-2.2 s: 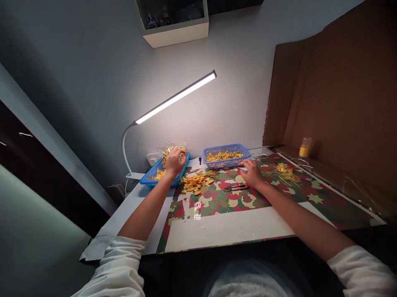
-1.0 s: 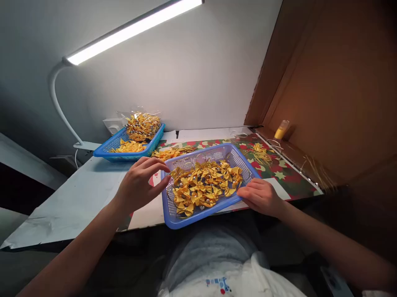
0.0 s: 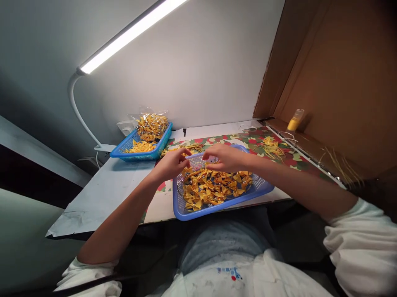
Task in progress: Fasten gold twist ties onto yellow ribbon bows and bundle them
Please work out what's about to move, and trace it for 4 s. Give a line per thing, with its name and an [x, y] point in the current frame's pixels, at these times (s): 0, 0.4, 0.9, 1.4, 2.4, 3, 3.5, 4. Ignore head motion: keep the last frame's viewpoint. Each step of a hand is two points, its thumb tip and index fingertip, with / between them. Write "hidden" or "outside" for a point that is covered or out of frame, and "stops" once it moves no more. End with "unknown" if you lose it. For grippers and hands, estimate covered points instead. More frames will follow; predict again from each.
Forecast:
bunch of yellow bows with gold twist ties: hidden [190, 172] [195, 163] [197, 167] [194, 173] [194, 165] [192, 161] [162, 147]
left hand: [189, 163]/[192, 159] [186, 164]/[187, 161] [190, 154]/[188, 148] [210, 172]/[203, 153] [190, 174]/[200, 162] [192, 155]/[193, 152] [193, 150]/[192, 146] [154, 135]/[152, 135]
right hand: [206, 168]/[204, 163] [200, 172]/[193, 170] [201, 156]/[193, 157] [196, 158]/[194, 157] [212, 153]/[210, 153] [191, 149]/[192, 148] [194, 148]/[189, 146] [194, 177]/[192, 177]

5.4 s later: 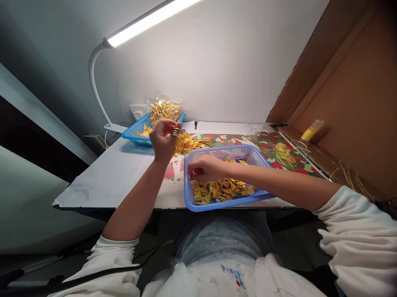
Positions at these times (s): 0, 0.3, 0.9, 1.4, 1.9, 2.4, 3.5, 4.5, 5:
bunch of yellow bows with gold twist ties: [181, 140] [180, 140] [183, 142] [183, 142] [184, 144] [189, 147] [208, 166] [180, 139] [181, 140]
left hand: [182, 122]/[175, 127] [180, 122]/[175, 127] [184, 125]/[177, 128] [184, 125]/[178, 128] [184, 126]/[178, 129] [195, 131]/[188, 134] [221, 161]/[220, 154] [180, 120]/[175, 127] [185, 124]/[178, 129]
right hand: [192, 177]/[192, 177] [200, 147]/[205, 146] [229, 168]/[225, 163] [224, 168]/[225, 168] [234, 151]/[238, 150] [228, 140]/[231, 139] [201, 151]/[202, 152] [204, 175]/[206, 177] [208, 146]/[211, 146]

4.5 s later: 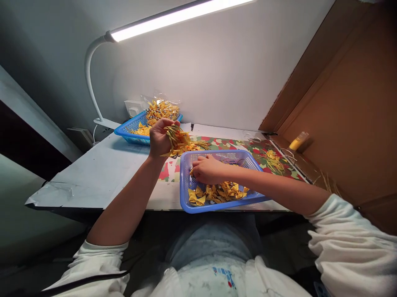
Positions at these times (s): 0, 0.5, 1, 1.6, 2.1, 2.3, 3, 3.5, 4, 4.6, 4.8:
left hand: [181, 121]/[174, 127] [185, 125]/[177, 129] [185, 125]/[178, 129] [186, 125]/[177, 130] [186, 126]/[178, 130] [186, 127]/[178, 130] [187, 127]/[179, 130] [188, 128]/[180, 131] [189, 130]/[181, 130] stops
right hand: [199, 177]/[201, 179] [206, 148]/[208, 148] [231, 158]/[227, 153] [223, 163]/[228, 156] [227, 159]/[227, 151] [227, 160]/[226, 151] [253, 131]/[245, 127] [266, 148]/[266, 146] [275, 162]/[275, 161] [259, 180]/[254, 175] [261, 184]/[261, 184]

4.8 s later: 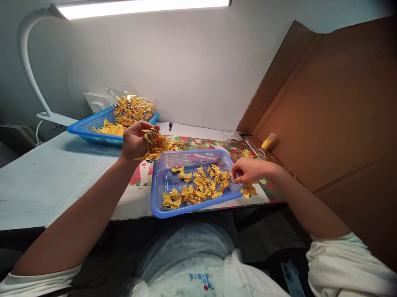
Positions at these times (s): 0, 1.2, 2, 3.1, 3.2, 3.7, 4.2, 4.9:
bunch of yellow bows with gold twist ties: [154, 144] [168, 158] [166, 152] [167, 152] [166, 152] [167, 156] [160, 143] [141, 133]
left hand: [164, 129]/[154, 131] [183, 145]/[177, 143] [172, 141]/[171, 138] [172, 139]/[171, 134] [172, 140]/[170, 134] [177, 143]/[175, 138] [157, 130]/[156, 129] [133, 119]/[124, 111]
right hand: [237, 182]/[236, 182] [207, 145]/[210, 147] [171, 140]/[175, 142] [173, 143]/[176, 145] [167, 146]/[175, 144] [175, 146]/[178, 146] [172, 151]/[170, 140] [180, 164]/[178, 166]

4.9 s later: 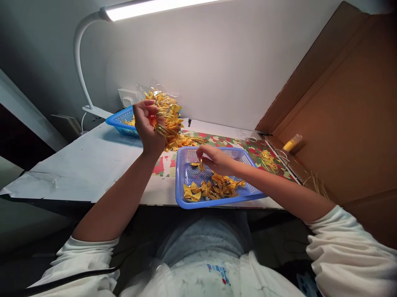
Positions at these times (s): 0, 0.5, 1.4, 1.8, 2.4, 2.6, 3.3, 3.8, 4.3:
bunch of yellow bows with gold twist ties: [169, 126] [175, 130] [180, 133] [180, 134] [180, 135] [180, 135] [179, 134] [180, 135] [184, 136]
left hand: [163, 112]/[156, 105] [173, 118]/[162, 99] [179, 122]/[173, 107] [180, 123]/[174, 108] [180, 123]/[175, 111] [180, 124]/[175, 111] [180, 124]/[175, 111] [180, 122]/[174, 111] [186, 126]/[177, 111]
right hand: [201, 158]/[199, 160] [190, 180]/[189, 179] [205, 164]/[205, 165] [198, 158]/[201, 157] [202, 174]/[197, 173] [201, 163]/[200, 165] [199, 177]/[201, 172] [236, 129]/[237, 129] [244, 187]/[242, 180]

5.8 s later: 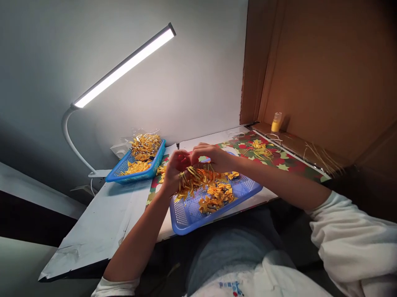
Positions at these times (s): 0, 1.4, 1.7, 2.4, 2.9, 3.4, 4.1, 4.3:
bunch of yellow bows with gold twist ties: [192, 180] [178, 176] [181, 176] [160, 166] [157, 167] [161, 167] stops
left hand: [196, 169]/[188, 156] [178, 157]/[181, 154] [181, 160]/[180, 153] [158, 156]/[155, 154] [151, 153]/[149, 155] [152, 153]/[150, 155] [157, 153]/[154, 155] [157, 153]/[153, 155]
right hand: [191, 168]/[196, 167] [175, 160]/[171, 162] [177, 164]/[175, 163] [225, 164]/[224, 165] [233, 168]/[230, 170] [229, 162]/[228, 165] [220, 154]/[222, 154] [221, 163]/[222, 163]

